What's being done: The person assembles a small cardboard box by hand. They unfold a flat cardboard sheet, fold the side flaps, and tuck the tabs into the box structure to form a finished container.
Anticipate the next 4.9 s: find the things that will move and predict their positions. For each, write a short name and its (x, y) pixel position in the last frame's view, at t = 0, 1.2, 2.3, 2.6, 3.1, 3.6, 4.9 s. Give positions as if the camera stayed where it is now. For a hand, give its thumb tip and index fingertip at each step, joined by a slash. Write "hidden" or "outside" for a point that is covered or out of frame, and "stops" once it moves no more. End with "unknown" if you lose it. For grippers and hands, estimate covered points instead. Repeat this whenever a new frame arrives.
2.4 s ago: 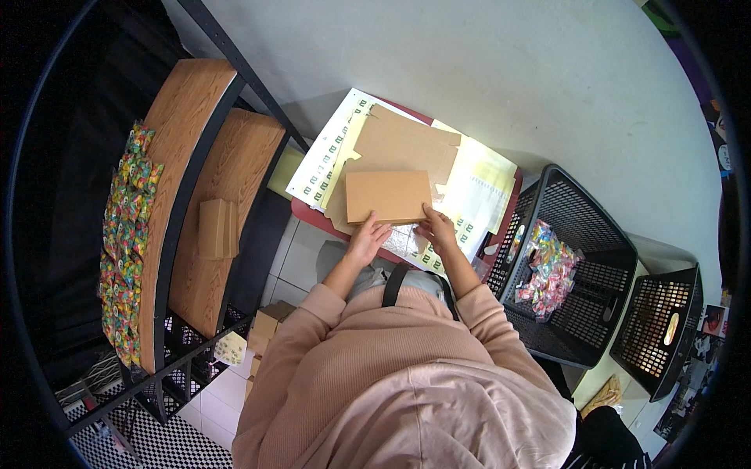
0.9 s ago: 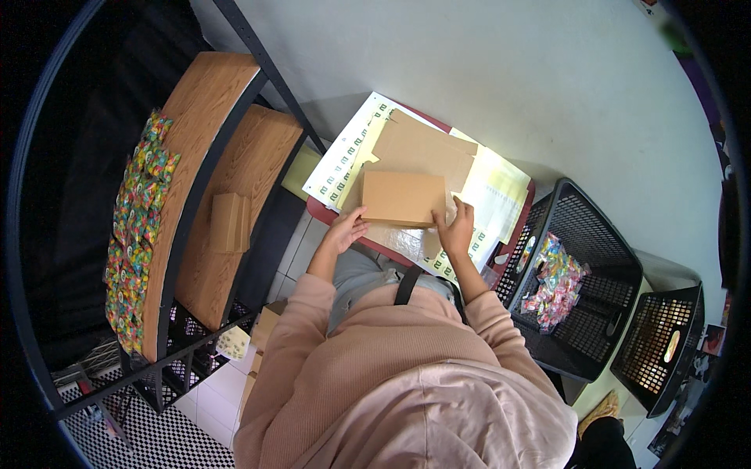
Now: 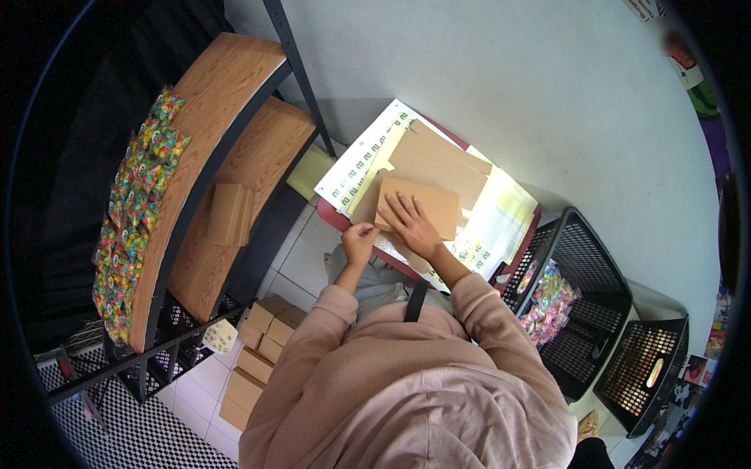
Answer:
closed brown cardboard box: (418, 210) (416, 210) (416, 211) (416, 211) (418, 212) (417, 210) (421, 169)
left hand: (376, 228)/(371, 226) (377, 231)/(372, 228) (364, 223)/(371, 222) (378, 209)/(379, 213) (381, 206)/(384, 212) (385, 212)/(380, 212) (402, 176)/(398, 161)
right hand: (396, 228)/(380, 207) (394, 230)/(377, 211) (392, 232)/(374, 216) (393, 236)/(379, 213) (444, 226)/(445, 233) (444, 225)/(446, 232) (451, 190)/(449, 177)

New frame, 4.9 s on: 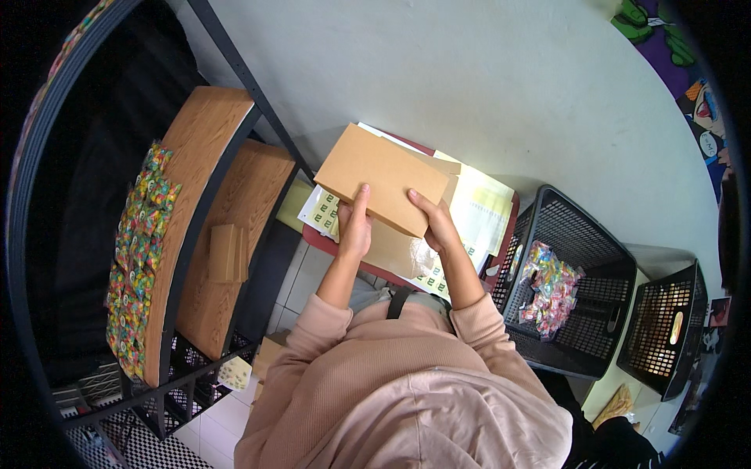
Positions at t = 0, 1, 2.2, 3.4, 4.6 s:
closed brown cardboard box: (381, 178) (324, 220) (262, 267) (209, 311) (205, 310)
left hand: (363, 187)/(361, 176) (353, 207)/(316, 197) (304, 251)/(288, 242) (227, 324)/(235, 322) (247, 312)/(229, 305)
right hand: (410, 191)/(412, 182) (381, 218)/(412, 190) (328, 245)/(334, 227) (306, 257)/(306, 247) (298, 293)/(299, 285)

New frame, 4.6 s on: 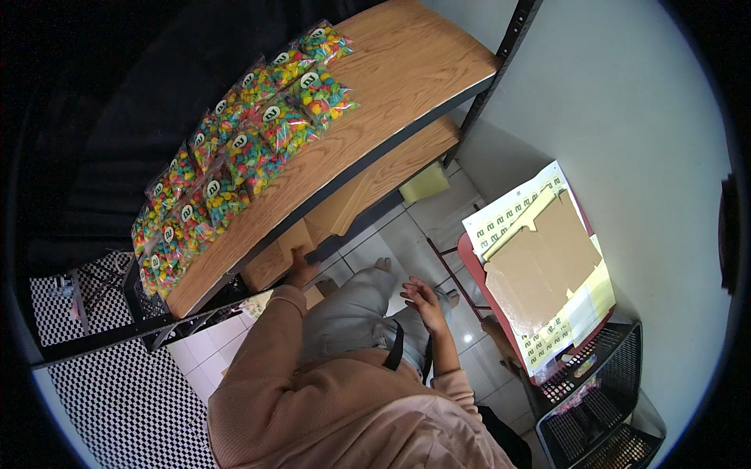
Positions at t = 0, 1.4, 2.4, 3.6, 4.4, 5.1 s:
closed brown cardboard box: (282, 250) (293, 236) stops
closed brown cardboard box: (338, 209) (339, 206) (345, 192) (341, 200) stops
left hand: (320, 262)/(300, 243) (334, 220)/(338, 222) (345, 208)/(352, 178) (342, 237)/(320, 209) (480, 252)/(477, 229) (495, 267)/(500, 250)
right hand: (410, 291)/(409, 278) (404, 284)/(404, 273) (410, 287)/(410, 277) (494, 314)/(496, 304) (527, 318)/(533, 315) (536, 318)/(541, 311)

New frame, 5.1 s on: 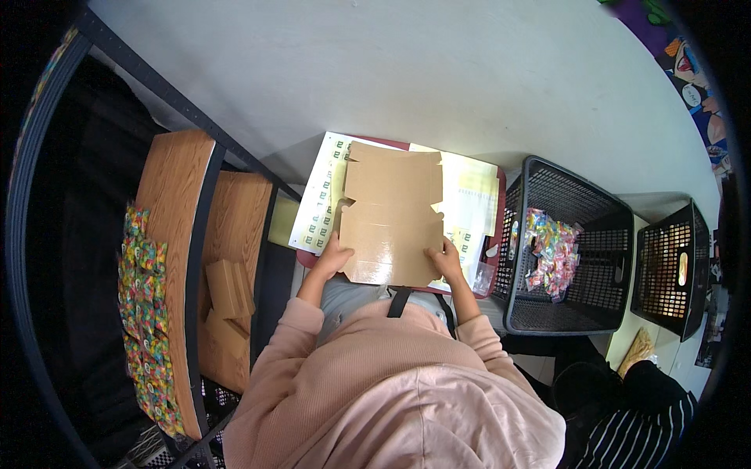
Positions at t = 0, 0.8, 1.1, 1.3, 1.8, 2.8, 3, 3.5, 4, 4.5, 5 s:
left hand: (350, 248)/(346, 232) (345, 241)/(331, 228) (373, 276)/(382, 256) (367, 271)/(383, 260) (374, 263)/(380, 258) (375, 251)/(383, 233) (376, 255)/(391, 235) (386, 271)/(391, 237) (380, 282)/(386, 249) stops
right hand: (427, 249)/(432, 240) (434, 241)/(438, 234) (437, 243)/(444, 235) (422, 258)/(429, 238) (410, 264)/(406, 261) (399, 272)/(392, 243) (394, 277)/(394, 242) (394, 277)/(393, 244) (394, 275)/(392, 242) (392, 283)/(393, 249) (411, 281)/(417, 251)

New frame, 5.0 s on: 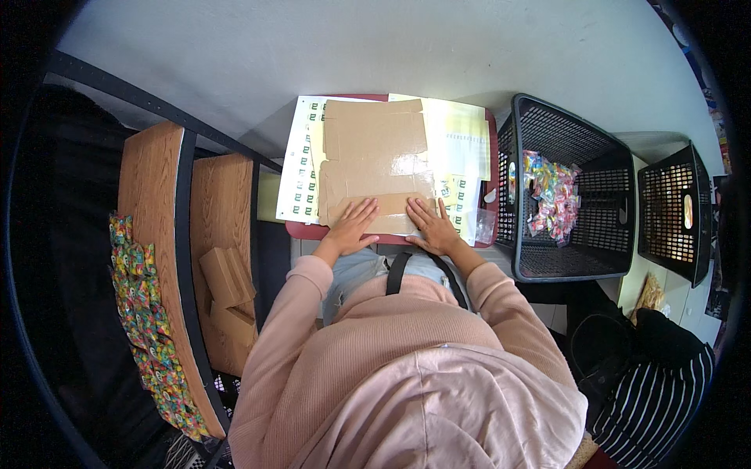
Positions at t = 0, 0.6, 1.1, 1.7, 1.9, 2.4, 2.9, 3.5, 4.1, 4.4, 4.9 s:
flat die-cut cardboard sheet: (375, 166) (375, 161) (375, 166) (385, 186) (386, 186) (387, 183) (387, 173) (380, 168) (380, 164) stops
left hand: (377, 236)/(378, 205) (365, 219)/(367, 190) (352, 210)/(348, 202) (312, 217)/(324, 202) (320, 210)/(334, 194) (345, 223)/(355, 209) (352, 193)/(336, 181) (381, 201)/(388, 176) (383, 192)/(384, 166) (384, 191)/(386, 167) (370, 186)/(351, 152)
right hand: (409, 237)/(411, 204) (412, 212)/(402, 192) (427, 204)/(426, 170) (437, 211)/(421, 201) (438, 213)/(423, 201) (435, 220)/(424, 205) (421, 194)/(438, 183) (416, 191)/(423, 158) unknown

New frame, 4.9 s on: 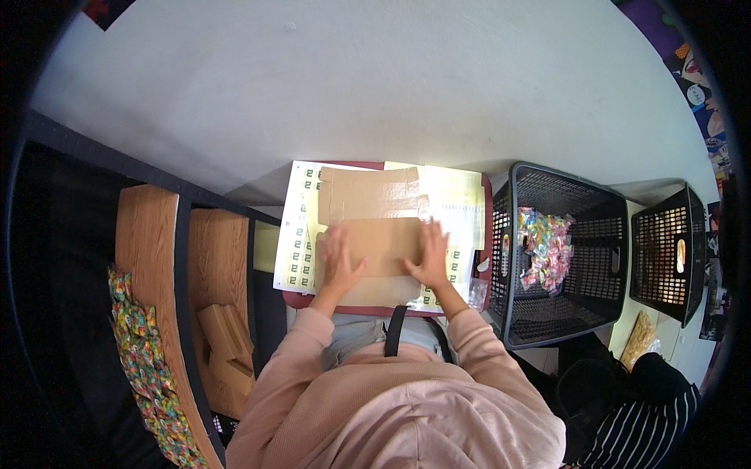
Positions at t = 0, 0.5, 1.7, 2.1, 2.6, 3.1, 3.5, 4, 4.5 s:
flat die-cut cardboard sheet: (378, 234) (374, 237) (375, 247) (374, 245) (371, 253) (373, 264) (373, 267) (374, 266) (372, 274)
left hand: (365, 259)/(346, 226) (327, 263)/(323, 261) (383, 290)/(375, 253) (386, 288)/(380, 246) (393, 279)/(379, 244) (389, 298)/(382, 278) (380, 264)/(364, 233) (380, 271)/(363, 236) (343, 251)/(319, 237)
right hand: (403, 259)/(421, 223) (431, 260)/(432, 248) (423, 209)/(417, 199) (391, 206)/(396, 190) (384, 226)/(374, 215) (361, 259)/(371, 230) (365, 267)/(370, 234) (374, 270)/(396, 232) (391, 267)/(398, 238)

